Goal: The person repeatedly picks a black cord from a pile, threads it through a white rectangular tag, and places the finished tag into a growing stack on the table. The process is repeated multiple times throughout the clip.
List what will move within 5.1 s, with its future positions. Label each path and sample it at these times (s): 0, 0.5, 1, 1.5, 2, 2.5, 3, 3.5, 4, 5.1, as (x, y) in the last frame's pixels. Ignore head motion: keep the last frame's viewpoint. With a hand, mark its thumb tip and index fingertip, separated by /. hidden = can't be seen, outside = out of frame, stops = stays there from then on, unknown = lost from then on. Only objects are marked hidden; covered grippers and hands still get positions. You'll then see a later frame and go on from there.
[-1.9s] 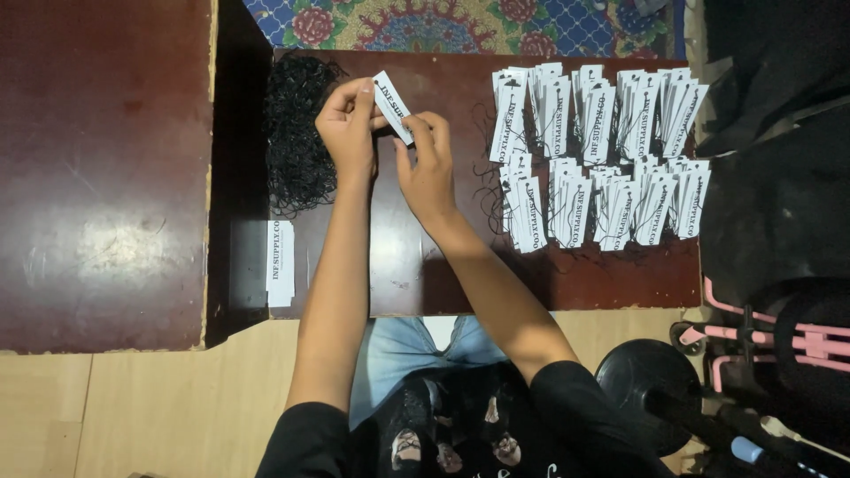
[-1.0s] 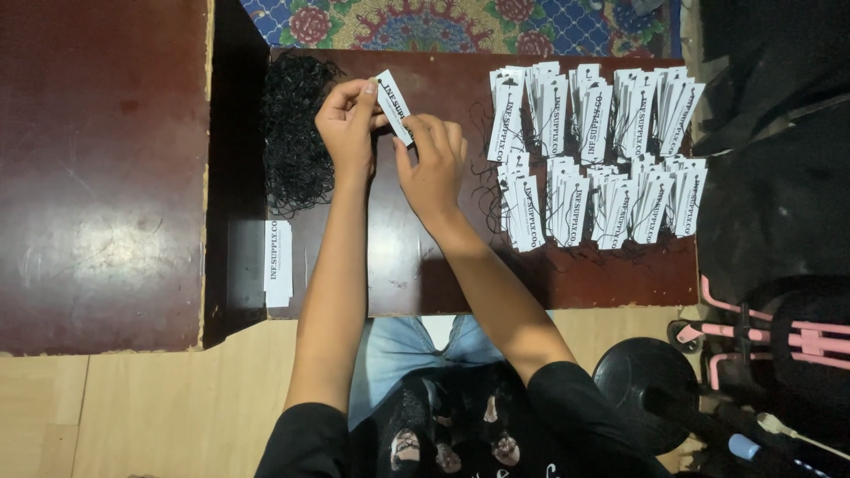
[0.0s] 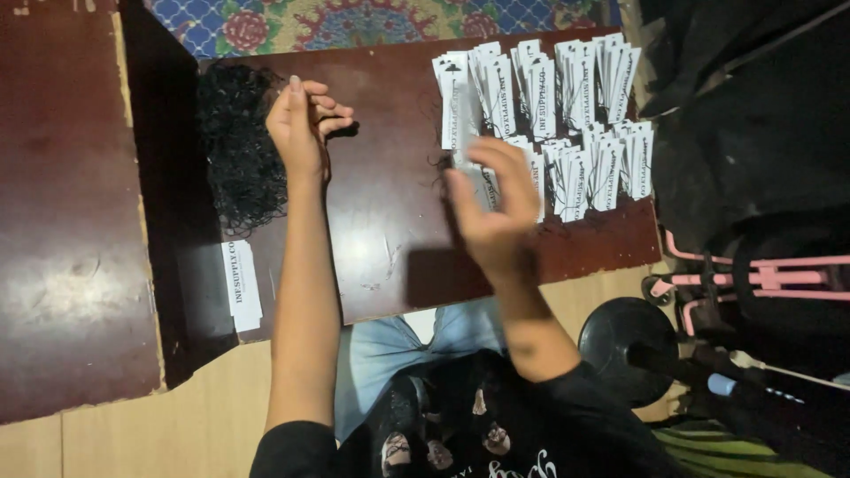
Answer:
white printed tag with black cord: (473, 146) (547, 199) (493, 193) stops
white printed tag: (242, 279) (242, 279) (242, 279) (242, 279) (242, 279) (242, 279) (242, 279) (242, 279) (242, 279) (259, 156)
thin black cord: hidden hidden hidden (308, 130) (313, 112) (341, 105) (328, 106) (319, 121) (315, 116) hidden
left hand: (294, 84)/(325, 91) (309, 83)/(333, 92) (263, 80)/(300, 84) (208, 94)/(259, 89) (258, 81)/(282, 115) (340, 92)/(338, 130) (306, 85)/(318, 85) (237, 91)/(246, 88) (284, 88)/(293, 85) (284, 87)/(289, 85)
right hand: (457, 166)/(468, 152) (536, 232)/(548, 223) (482, 221)/(496, 211) (340, 165)/(340, 156) (324, 129)/(329, 130) (349, 99)/(347, 99) (344, 110)/(334, 101) (353, 124)/(342, 121) (343, 127)/(320, 113) (281, 172)/(284, 151)

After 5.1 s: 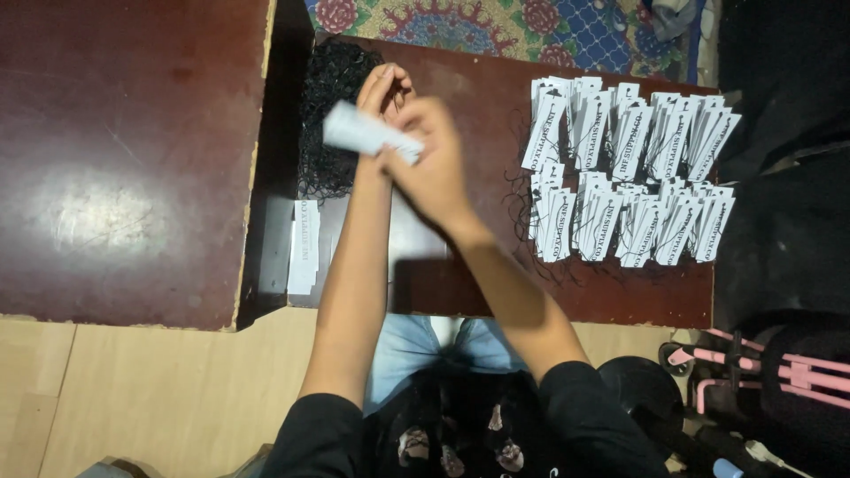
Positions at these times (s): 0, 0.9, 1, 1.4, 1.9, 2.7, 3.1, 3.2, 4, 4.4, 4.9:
white printed tag: (372, 134) (471, 95) (466, 98) (462, 105) (465, 109) (465, 108) (466, 109) (467, 112) (465, 114) (465, 126) (466, 125)
left hand: (392, 74)/(397, 74) (443, 90)/(450, 89) (445, 92)/(454, 88) (440, 92)/(449, 84) (438, 89)/(450, 80) (437, 97)/(453, 89) (441, 94)/(450, 90) (444, 97)/(452, 91) (450, 103)/(463, 100) (452, 109)/(453, 132) (452, 103)/(460, 112)
right hand: (382, 153)/(395, 134) (469, 110)/(480, 89) (464, 113)/(475, 90) (461, 119)/(466, 97) (463, 119)/(462, 103) (464, 118)/(461, 104) (455, 120)/(460, 103) (458, 122)/(460, 101) (459, 124)/(462, 99) (467, 112)/(464, 102) (470, 117)/(466, 121)

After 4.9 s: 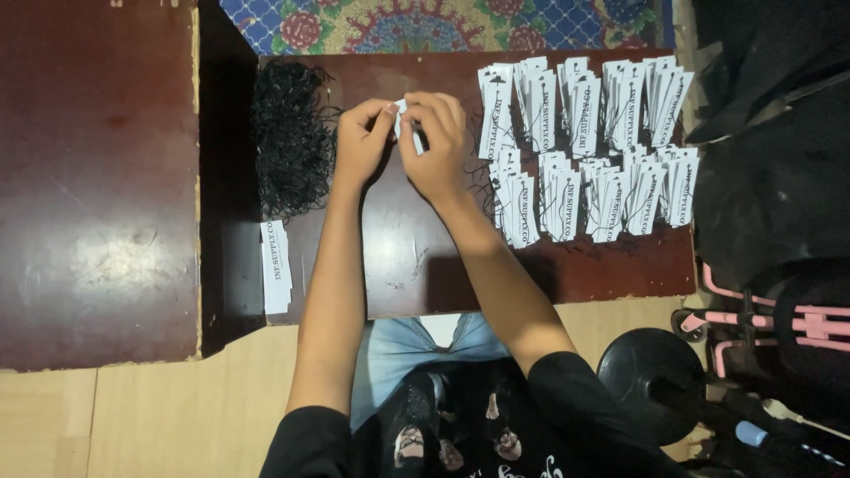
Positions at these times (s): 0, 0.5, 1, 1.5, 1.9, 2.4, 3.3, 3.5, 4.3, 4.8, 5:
white printed tag: (408, 126) (396, 119) (379, 110) (376, 105) (382, 98) (541, 195) (522, 206) (518, 207) (518, 217) stops
left hand: (393, 106)/(404, 114) (372, 94)/(376, 93) (354, 87)/(359, 86) (352, 87)/(356, 85) (335, 80)/(359, 85) (342, 80)/(368, 89) (360, 82)/(381, 95) (359, 81)/(380, 94) (243, 108)/(300, 116) (245, 103)/(302, 113) (269, 97)/(316, 111)
right hand: (407, 118)/(404, 123) (353, 200)/(352, 197) (382, 135)/(390, 114) (388, 135)/(383, 116) (394, 127)/(392, 110) (527, 219)/(542, 207) (506, 230)/(526, 219) (507, 229)/(523, 219) (355, 150)/(343, 123) (366, 125)/(347, 104) (359, 124)/(359, 120)

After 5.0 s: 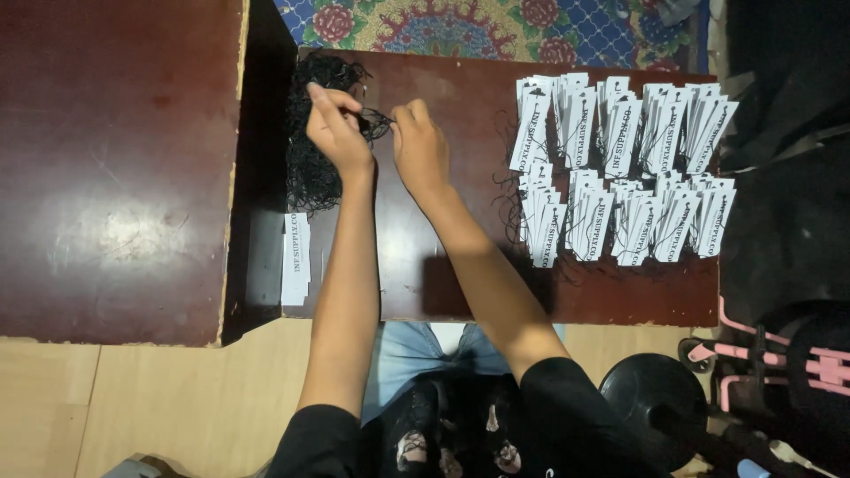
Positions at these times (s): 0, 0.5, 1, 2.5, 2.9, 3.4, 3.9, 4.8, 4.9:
white printed tag: (296, 252) (296, 252) (296, 252) (296, 252) (296, 252) (296, 252) (295, 262) (445, 107) (446, 116)
thin black cord: (381, 122) (394, 116) (410, 109) (416, 118) (426, 112) hidden hidden hidden hidden
left hand: (315, 92)/(357, 110) (418, 103)/(425, 93) (387, 85)/(376, 96) (329, 77)/(350, 106) (338, 78)/(353, 91) (427, 120)/(411, 122) (433, 109)/(439, 112) (426, 103)/(432, 109) (427, 104)/(433, 111)
right hand: (395, 126)/(396, 122) (418, 105)/(413, 107) (429, 99)/(431, 100) (441, 101)/(442, 95) (465, 102)/(460, 92) (411, 127)/(409, 122) (296, 256)/(290, 218) (449, 117)/(454, 112) (449, 123)/(448, 111)

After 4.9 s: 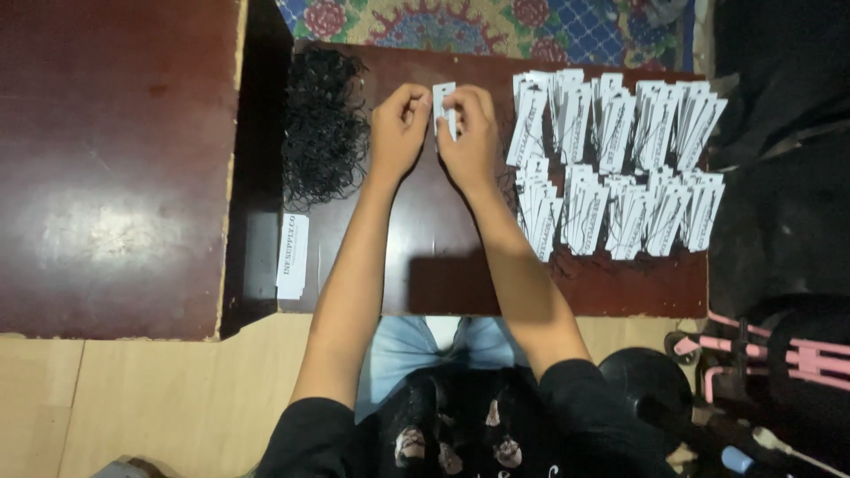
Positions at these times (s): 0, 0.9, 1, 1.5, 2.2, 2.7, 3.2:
white printed tag: (445, 112) (453, 116) (452, 116) (454, 119) (428, 97) (428, 185) (435, 169)
left hand: (425, 100)/(430, 107) (432, 106)/(445, 101) (432, 105)/(444, 100) (437, 110)/(448, 105) (395, 84)/(398, 84) (375, 80)/(382, 85) (442, 124)/(456, 150)
right hand: (446, 120)/(446, 107) (448, 112)/(445, 92) (445, 112)/(442, 92) (448, 108)/(444, 104) (379, 189)/(378, 186) (386, 184)/(380, 185) (521, 110)/(515, 105)

